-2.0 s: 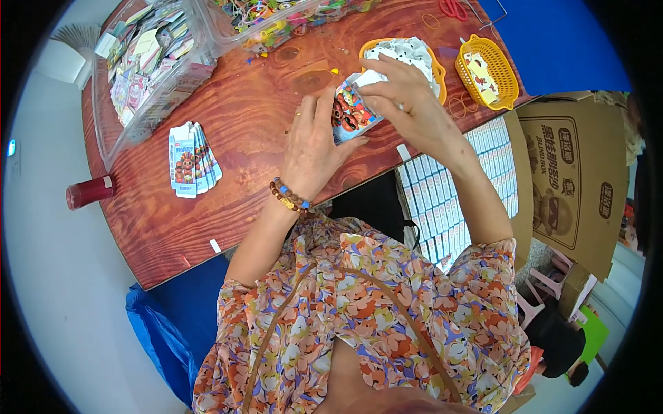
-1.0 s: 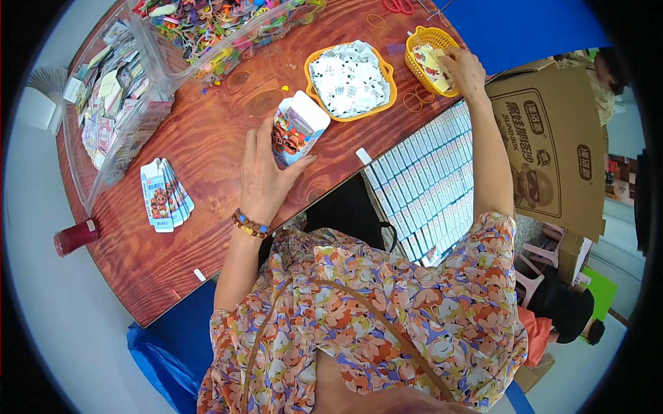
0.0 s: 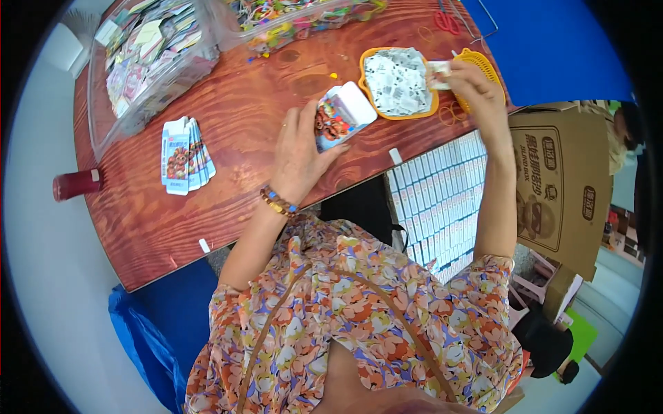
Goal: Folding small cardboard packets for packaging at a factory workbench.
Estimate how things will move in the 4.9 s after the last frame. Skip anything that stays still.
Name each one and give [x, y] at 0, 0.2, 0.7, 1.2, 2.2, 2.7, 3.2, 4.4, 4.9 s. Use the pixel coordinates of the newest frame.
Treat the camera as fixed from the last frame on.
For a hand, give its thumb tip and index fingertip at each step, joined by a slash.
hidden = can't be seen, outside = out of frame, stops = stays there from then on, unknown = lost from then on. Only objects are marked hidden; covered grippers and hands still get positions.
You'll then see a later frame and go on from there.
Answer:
light blue cartoon-printed small box: [340, 118] [338, 118] [317, 111] [314, 125] [311, 155] [313, 163] [318, 165] [343, 187] [462, 254]
small cream picture card: [438, 75] [351, 101] hidden hidden hidden hidden hidden hidden hidden
left hand: [341, 147]/[318, 99] [342, 146]/[316, 97] [332, 136]/[291, 91] [303, 135]/[281, 99] [299, 159]/[289, 131] [302, 163]/[288, 132] [310, 164]/[291, 127] [329, 184]/[330, 159] [362, 195]/[371, 169]
right hand: [454, 81]/[446, 80] [369, 102]/[363, 100] [340, 122]/[339, 102] [333, 121]/[325, 100] [323, 115]/[314, 119] [323, 132]/[311, 126] [330, 143]/[316, 130] [356, 176]/[345, 158] [465, 253]/[464, 252]

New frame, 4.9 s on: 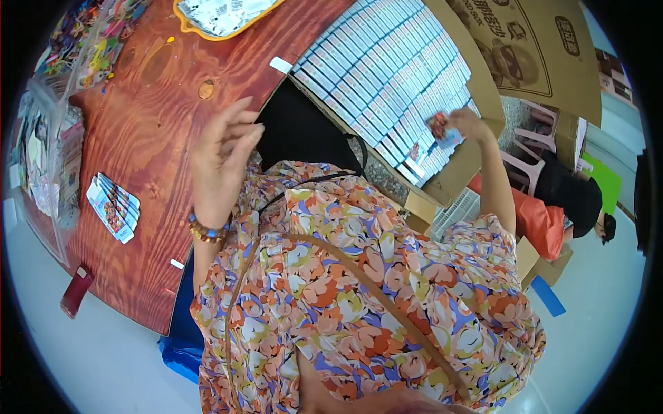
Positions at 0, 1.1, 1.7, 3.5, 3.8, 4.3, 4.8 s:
light blue cartoon-printed small box: [443, 128] [427, 154] [423, 156] [412, 152] hidden hidden hidden
light blue cartoon-printed small box: [109, 210] [109, 210] [109, 210] [109, 210] [109, 210] [113, 190] [140, 184]
left hand: [259, 135]/[253, 102] [228, 149]/[220, 121] [238, 149]/[230, 121] [234, 150]/[227, 125] [163, 158]/[145, 149] [123, 188]/[104, 194] [160, 194]/[104, 195]
right hand: [446, 126]/[444, 124] [430, 154]/[431, 152] [425, 159]/[429, 151] [408, 157]/[415, 140] [427, 160]/[428, 139] [434, 143]/[437, 129] [158, 149]/[149, 110]

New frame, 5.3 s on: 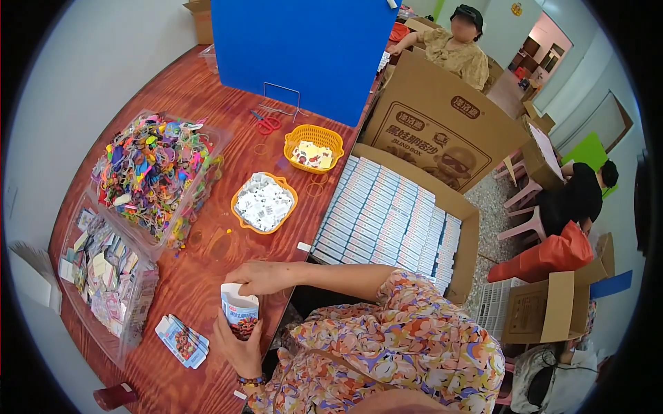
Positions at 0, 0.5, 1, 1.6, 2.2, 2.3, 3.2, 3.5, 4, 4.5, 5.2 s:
light blue cartoon-printed small box: [241, 313] [226, 298] [232, 306] [245, 314] [252, 302] [252, 303] [252, 303] [256, 304] [261, 300] [267, 313] [241, 273]
left hand: [258, 325]/[220, 309] [235, 302]/[218, 299] [231, 312]/[214, 303] [246, 319]/[217, 307] [253, 305]/[228, 293] [255, 305]/[229, 293] [252, 303]/[219, 292] [256, 302]/[226, 286] [255, 298]/[237, 287] [252, 308]/[238, 297] [228, 303]/[208, 289]
right hand: [241, 294]/[230, 290] [239, 300]/[227, 277] [234, 296]/[221, 282] [238, 297]/[237, 292] [230, 265]/[233, 270] [231, 270]/[232, 272] [242, 283]/[231, 282] [252, 286]/[231, 283] [254, 283]/[240, 281] [254, 299]/[248, 293] [247, 257]/[240, 255]

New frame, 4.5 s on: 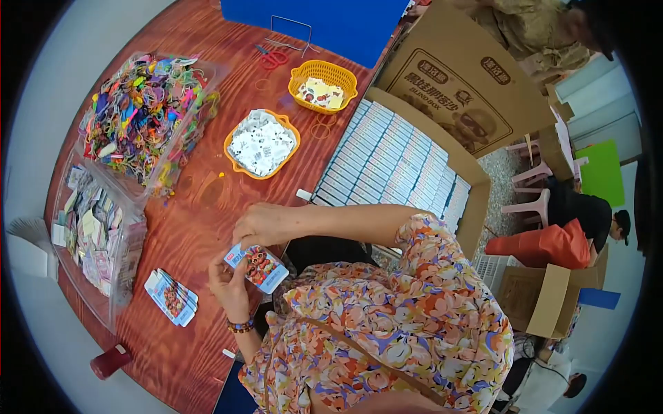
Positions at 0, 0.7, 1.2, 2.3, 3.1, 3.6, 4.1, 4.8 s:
light blue cartoon-printed small box: [258, 266] [232, 221] [230, 230] [179, 322] [170, 280] [168, 268] [191, 268] [179, 236]
pale yellow wrapped packet: hidden hidden hidden [93, 216] [149, 280] hidden hidden hidden
left hand: [242, 260]/[228, 247] [217, 255]/[196, 239] [247, 244]/[183, 233] [193, 313]/[169, 311] [191, 272]/[152, 289] [191, 264]/[152, 280] [216, 267]/[174, 274] [204, 241]/[162, 245]
right hand: [245, 251]/[239, 243] [239, 203]/[231, 200] [232, 227]/[221, 237] [100, 218]/[103, 211] [153, 268]/[139, 263] [160, 225]/[148, 225] [159, 137]/[159, 136] [161, 221]/[156, 220]

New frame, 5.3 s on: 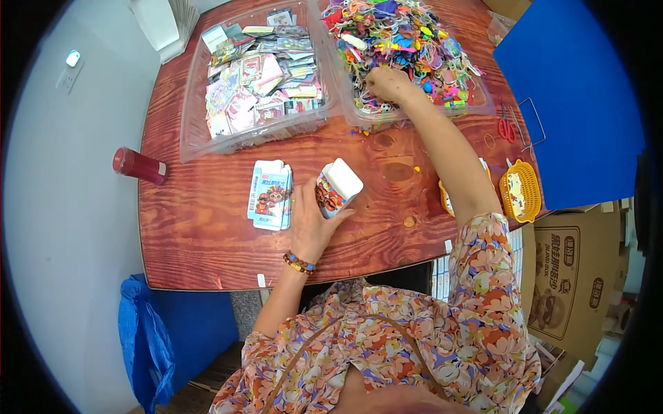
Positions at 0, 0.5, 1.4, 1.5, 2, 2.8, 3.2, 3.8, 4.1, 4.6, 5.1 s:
light blue cartoon-printed small box: [336, 189] [366, 174] [387, 198] [407, 209] [406, 213] [408, 216] [404, 216] [426, 210] [418, 203] [408, 208] [421, 207]
small white sachet: hidden hidden hidden hidden hidden [468, 180] [464, 184] [445, 202] hidden hidden hidden
small cream picture card: hidden hidden hidden hidden hidden hidden hidden hidden hidden [507, 181] [462, 201]
left hand: [351, 213]/[319, 177] [370, 201]/[346, 165] [394, 225]/[376, 187] [406, 234]/[393, 194] [409, 241]/[397, 199] [409, 243]/[399, 202] [406, 241]/[395, 202] [421, 233]/[415, 196] [417, 229]/[410, 191] [413, 231]/[402, 191] [418, 232]/[408, 194]
right hand: [375, 88]/[373, 88] [393, 131]/[395, 135] [471, 177]/[473, 172] [468, 189]/[471, 182] [473, 180]/[472, 179] [473, 176]/[472, 180] [468, 185]/[465, 176] [456, 209]/[455, 192] [471, 196]/[468, 184] [504, 189]/[508, 189] [477, 200]/[479, 204]

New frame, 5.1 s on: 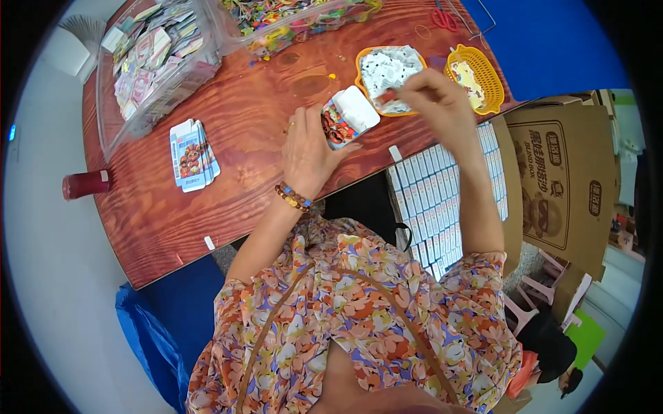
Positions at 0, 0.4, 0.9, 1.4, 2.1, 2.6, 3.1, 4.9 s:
light blue cartoon-printed small box: [346, 118] [327, 122] [305, 110] [307, 129] [311, 152] [312, 165] [316, 169] hidden
left hand: [352, 146]/[323, 107] [342, 145]/[309, 109] [325, 130]/[285, 106] [302, 143]/[279, 106] [300, 160]/[293, 130] [302, 168]/[287, 135] [309, 169]/[291, 135] [312, 165]/[299, 127]
right hand: [408, 91]/[412, 96] [333, 107]/[331, 101] [319, 128]/[321, 107] [323, 124]/[317, 112] [321, 123]/[315, 115] [321, 137]/[309, 130] [327, 150]/[317, 139] [458, 289]/[456, 285]

